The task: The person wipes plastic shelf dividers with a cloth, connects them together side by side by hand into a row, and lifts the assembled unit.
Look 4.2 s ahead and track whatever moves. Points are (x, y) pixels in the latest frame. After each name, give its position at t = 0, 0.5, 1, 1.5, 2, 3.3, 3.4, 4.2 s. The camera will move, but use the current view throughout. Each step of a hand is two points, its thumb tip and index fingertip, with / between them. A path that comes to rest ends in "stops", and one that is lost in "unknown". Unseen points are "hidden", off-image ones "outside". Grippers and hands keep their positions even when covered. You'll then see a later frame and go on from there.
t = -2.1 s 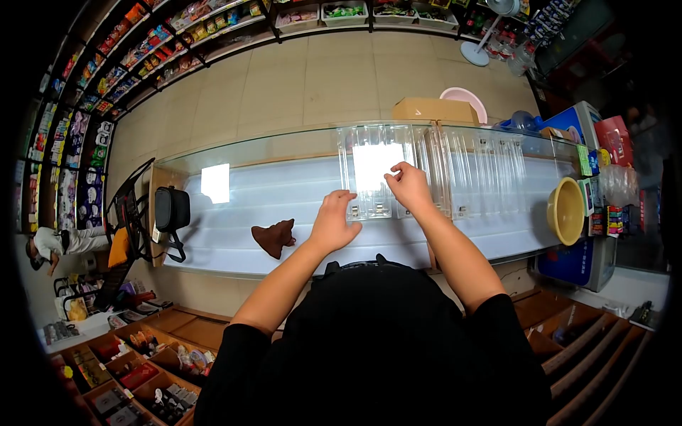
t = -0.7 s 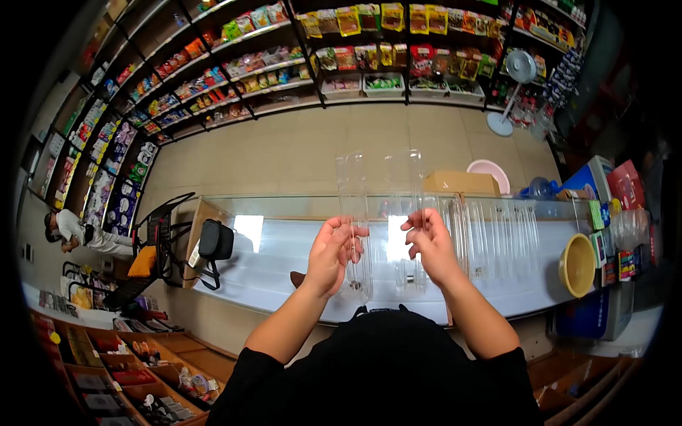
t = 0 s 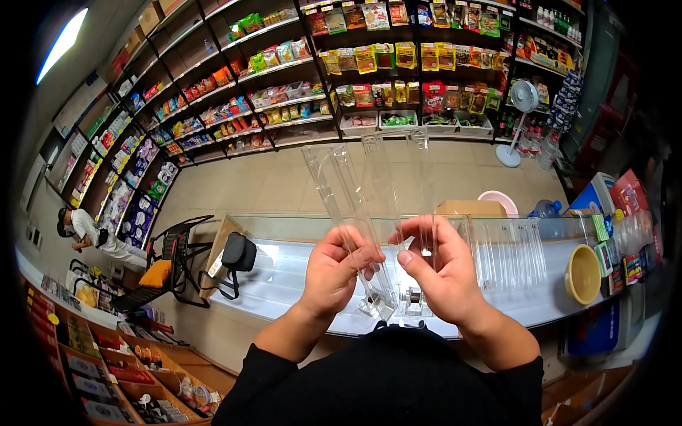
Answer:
clear plastic shelf divider: (350, 232) (357, 236) (360, 239) (365, 239) (376, 247) (373, 237) stops
clear plastic shelf divider: (404, 226) (422, 242) (420, 241) (441, 237) (428, 240) (420, 247) (422, 247) (428, 248)
left hand: (367, 253)/(363, 249) (370, 249)/(365, 247) (373, 253)/(369, 252) (376, 250)/(374, 249) (378, 259)/(386, 251) (374, 236)/(379, 239) (374, 235)/(379, 238) (370, 232)/(375, 237)
right hand: (402, 255)/(403, 233) (426, 276)/(411, 259) (421, 262)/(417, 243) (439, 256)/(433, 231) (431, 258)/(419, 239) (424, 273)/(415, 259) (424, 272)/(415, 260) (431, 260)/(423, 250)

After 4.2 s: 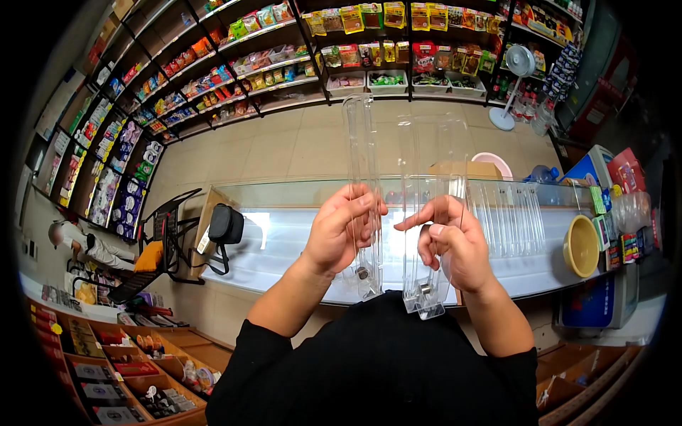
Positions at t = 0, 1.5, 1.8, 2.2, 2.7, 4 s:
clear plastic shelf divider: (363, 198) (368, 206) (371, 204) (372, 204) (371, 204) (384, 207)
left hand: (362, 195)/(369, 200) (382, 224)/(374, 219) (381, 217)/(374, 216) (383, 217)/(376, 216) (385, 214)/(376, 213) (393, 241)/(386, 223)
right hand: (435, 226)/(425, 215) (433, 228)/(428, 204) (427, 230)/(425, 201) (419, 233)/(423, 209) (414, 232)/(414, 203) (404, 221)/(422, 195)

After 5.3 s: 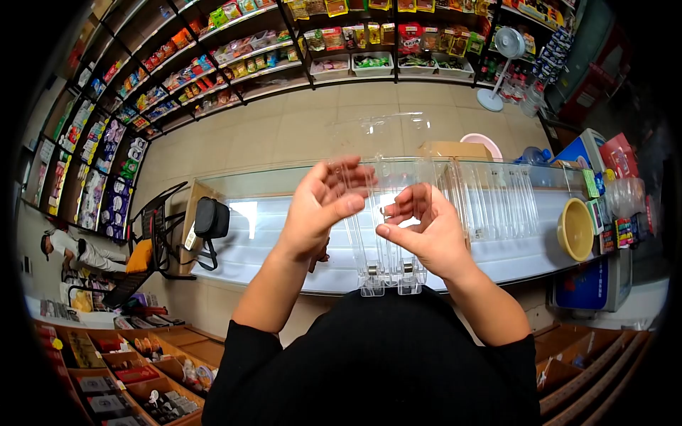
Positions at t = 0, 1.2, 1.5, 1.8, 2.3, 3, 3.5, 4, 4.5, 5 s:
clear plastic shelf divider: (359, 207) (347, 220) (358, 202) (380, 174) (368, 177) (369, 214) (366, 224) (371, 239) (343, 222) (366, 217)
clear plastic shelf divider: (403, 204) (390, 215) (396, 198) (422, 174) (412, 178) (403, 211) (395, 218) (398, 229) (373, 215) (397, 211)
clear plastic shelf divider: hidden (448, 199) (448, 199) (448, 199) (448, 199) (448, 199) (448, 199) (449, 200) (438, 194) (451, 213)
left hand: (364, 202)/(355, 158) (356, 187)/(339, 151) (345, 173)/(338, 144) (388, 247)/(385, 211) (390, 248)/(381, 217) (378, 225)/(368, 200) (379, 218)/(366, 207) (384, 232)/(368, 225) (357, 214)/(345, 208) (378, 207)/(369, 201)
right hand: (380, 229)/(398, 200) (371, 250)/(387, 216) (377, 244)/(389, 212) (400, 208)/(416, 185) (389, 216)/(407, 192) (382, 243)/(394, 222) (420, 208)/(408, 215) (434, 196)/(439, 186) (439, 188)/(434, 188) (444, 198)/(442, 218)

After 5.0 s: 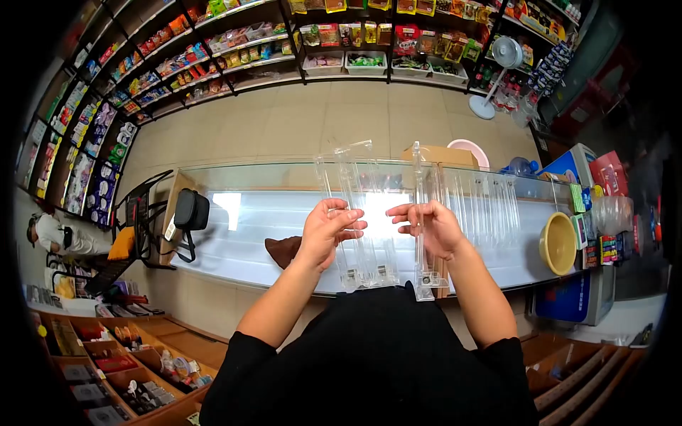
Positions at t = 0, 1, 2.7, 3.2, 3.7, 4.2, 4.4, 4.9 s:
clear plastic shelf divider: (339, 220) (362, 248) (362, 255) (358, 254) (355, 259) (350, 259) stops
clear plastic shelf divider: (371, 216) (392, 239) (392, 247) (389, 245) (385, 250) (380, 250) stops
clear plastic shelf divider: (426, 222) (434, 240) (432, 239) (429, 237) (422, 242) (409, 233) stops
left hand: (351, 211)/(343, 204) (376, 164)/(371, 134) (389, 197)/(388, 190) (385, 197)/(386, 190) (378, 201)/(379, 195) unknown
right hand: (420, 206)/(416, 226) (428, 220)/(433, 242) (436, 221)/(423, 219) (432, 221)/(420, 219) (428, 229)/(414, 218) (425, 268)/(419, 254) (424, 268)/(418, 253) (415, 290)/(419, 253)

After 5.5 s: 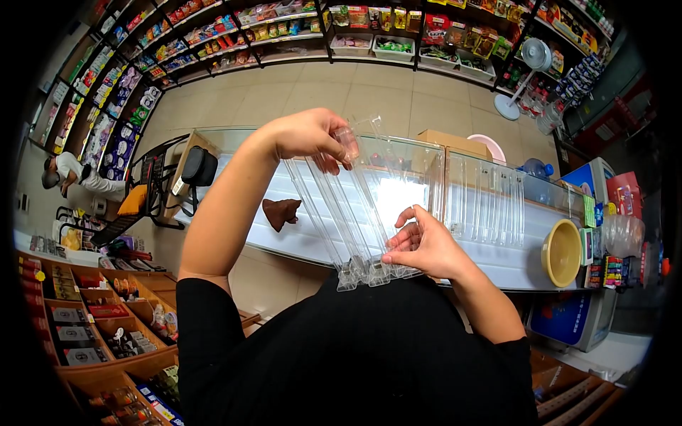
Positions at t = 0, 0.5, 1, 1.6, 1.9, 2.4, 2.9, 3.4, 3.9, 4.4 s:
clear plastic shelf divider: (321, 217) (325, 213) (354, 180) (347, 183) (346, 182) (349, 184) (340, 175) (330, 177) (332, 186) (308, 187)
clear plastic shelf divider: (353, 212) (354, 208) (382, 182) (368, 186) (366, 185) (368, 186) (363, 175) (357, 176) (360, 186) (345, 185)
clear plastic shelf divider: (388, 201) (386, 198) (411, 185) (389, 190) (387, 187) (389, 188) (386, 174) (385, 174) (387, 186) (380, 184)
clear plastic shelf divider: hidden hidden (432, 192) (432, 192) (432, 192) (433, 190) (433, 189) (419, 187) (415, 202) (415, 209)
left hand: (350, 159)/(351, 156) (354, 153)/(355, 145) (364, 172)/(347, 165) (357, 187)/(347, 192) (356, 187)/(347, 192) (357, 190)/(348, 195) (352, 182)/(341, 190) (345, 182)/(334, 190) (345, 192)/(332, 200) (338, 153)/(307, 162)
right hand: (385, 259)/(398, 228) (386, 252)/(399, 223) (389, 229)/(406, 210) (393, 209)/(402, 199) (405, 200)/(406, 199) (440, 193)/(447, 185) (437, 181)/(432, 182) (402, 192)/(418, 187) (396, 211)/(411, 202) (396, 227)/(411, 207)

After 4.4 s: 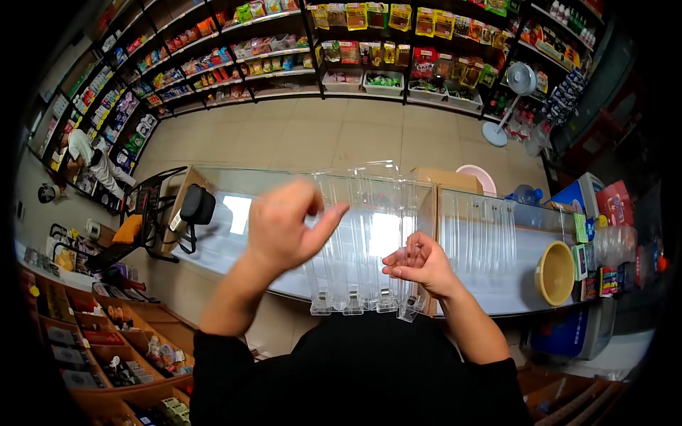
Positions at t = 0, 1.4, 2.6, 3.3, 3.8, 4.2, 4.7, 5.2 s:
clear plastic shelf divider: (315, 241) (299, 265) stops
clear plastic shelf divider: (350, 239) (330, 260) stops
clear plastic shelf divider: (382, 236) (363, 255) stops
clear plastic shelf divider: (411, 250) (397, 241) (394, 242) (391, 240) stops
left hand: (343, 208)/(314, 217) (359, 212)/(364, 204) (358, 211)/(363, 206) (356, 209)/(359, 203) stops
right hand: (395, 270)/(408, 251) (400, 263)/(407, 235) (396, 266)/(402, 239) (402, 283)/(401, 266) (394, 294)/(402, 265) (386, 303)/(400, 270) stops

